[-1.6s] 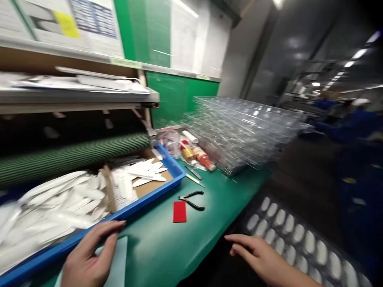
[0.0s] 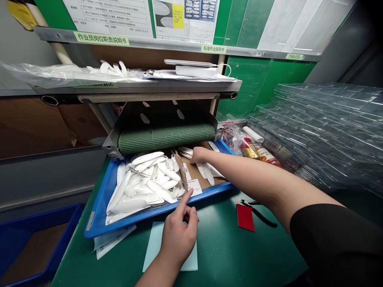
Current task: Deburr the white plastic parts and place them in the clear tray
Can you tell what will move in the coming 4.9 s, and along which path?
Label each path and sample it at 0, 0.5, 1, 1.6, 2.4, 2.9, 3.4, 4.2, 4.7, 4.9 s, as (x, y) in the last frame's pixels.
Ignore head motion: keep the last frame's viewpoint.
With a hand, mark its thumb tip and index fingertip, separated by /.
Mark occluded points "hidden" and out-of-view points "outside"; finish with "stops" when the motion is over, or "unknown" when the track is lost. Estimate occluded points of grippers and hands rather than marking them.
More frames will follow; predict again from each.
stack of white oval plastic parts: (186, 152) (187, 153) (201, 163) (232, 184) (244, 195) (228, 210) (230, 206) (221, 202) (218, 212) (215, 207)
left hand: (195, 207)/(191, 189) (194, 208)/(192, 190) (195, 207)/(193, 189) (217, 220)/(216, 209) (227, 231)/(221, 225) (217, 218)/(211, 213) (214, 215)/(210, 204) (217, 219)/(213, 210) (212, 222)/(210, 209) (213, 225)/(213, 207)

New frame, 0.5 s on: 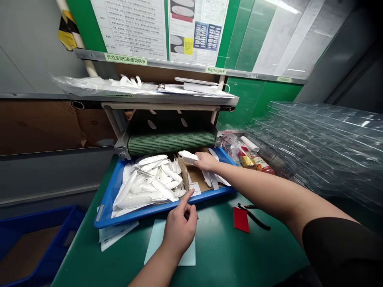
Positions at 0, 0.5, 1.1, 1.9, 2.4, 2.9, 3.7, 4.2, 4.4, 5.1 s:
stack of white oval plastic parts: (189, 157) (202, 166) (229, 184) (239, 195) (225, 208) (227, 205) (219, 201) (216, 209) (213, 205) (215, 205)
left hand: (194, 205)/(193, 189) (195, 204)/(194, 189) (215, 214)/(214, 207) (223, 226)/(219, 222) (215, 215)/(209, 211) (212, 212)/(208, 204) (215, 216)/(211, 210) (210, 218)/(209, 207) (211, 222)/(211, 206) (216, 216)/(211, 209)

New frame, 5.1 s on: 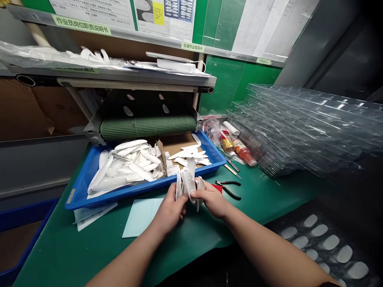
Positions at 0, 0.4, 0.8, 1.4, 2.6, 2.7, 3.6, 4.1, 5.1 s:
stack of white oval plastic parts: (189, 183) (191, 182) (188, 180) (179, 178) (181, 187) (181, 188) (181, 186) (176, 184) (191, 190)
left hand: (188, 191)/(187, 187) (188, 191)/(187, 194) (183, 189)/(184, 194) (177, 189)/(177, 190) (180, 183)/(182, 183) (178, 182)/(182, 185) (178, 182)/(182, 182) (184, 183)/(182, 183) (200, 198)/(191, 189)
right hand: (193, 194)/(191, 188) (192, 191)/(190, 185) (193, 184)/(187, 179) (181, 181)/(181, 182) (183, 185)/(191, 187) (183, 187)/(191, 188) (187, 174)/(187, 181) (178, 187)/(181, 189) (202, 164)/(192, 168)

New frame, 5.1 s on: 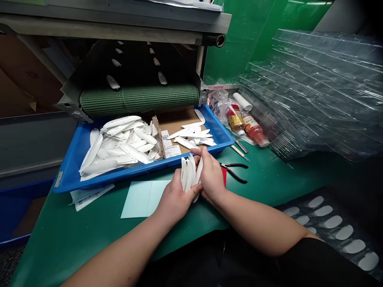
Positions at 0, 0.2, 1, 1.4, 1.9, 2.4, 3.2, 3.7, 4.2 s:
stack of white oval plastic parts: (190, 174) (192, 174) (174, 164) (179, 167) (189, 175) (189, 175) (189, 174) (190, 171) (191, 169)
left hand: (200, 183)/(191, 172) (201, 184)/(194, 172) (189, 172)/(179, 163) (193, 176)/(185, 161) (200, 191)/(191, 172) (187, 175)/(187, 165) (187, 174)/(184, 173) (189, 178)/(191, 174) (189, 178)/(185, 174)
right hand: (204, 145)/(192, 150) (204, 147)/(189, 150) (191, 159)/(195, 166) (187, 163)/(191, 159) (184, 172)/(175, 169) (186, 166)/(176, 171) (189, 165)/(181, 160) (182, 171)/(174, 166) (185, 163)/(181, 162)

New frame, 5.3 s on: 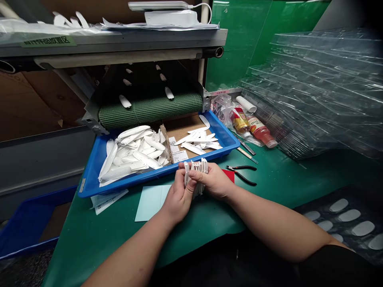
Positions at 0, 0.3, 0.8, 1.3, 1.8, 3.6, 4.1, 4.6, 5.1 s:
stack of white oval plastic parts: (196, 174) (197, 174) (199, 171) (199, 172) (193, 181) hidden hidden hidden (190, 188)
left hand: (193, 178)/(192, 171) (192, 175)/(192, 172) (197, 180)/(200, 170) (200, 181)/(201, 176) (203, 194)/(203, 181) unknown
right hand: (188, 173)/(182, 166) (191, 169)/(186, 163) (188, 175)/(184, 167) (191, 172)/(185, 162) (183, 191)/(176, 181) unknown

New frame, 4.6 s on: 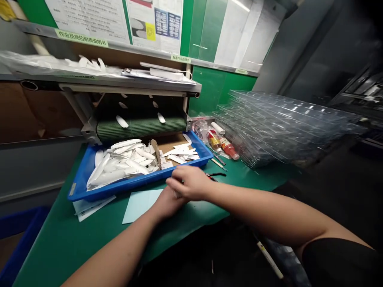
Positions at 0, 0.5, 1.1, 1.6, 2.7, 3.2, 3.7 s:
stack of white oval plastic parts: hidden (176, 186) (169, 181) (169, 180) hidden hidden (163, 180)
handful of white oval plastic parts: (180, 152) (177, 152) (173, 154) (177, 144) hidden hidden (179, 158)
right hand: (169, 177)/(178, 181) (181, 156)/(180, 151) (174, 162)/(177, 157) (177, 151)/(181, 147) unknown

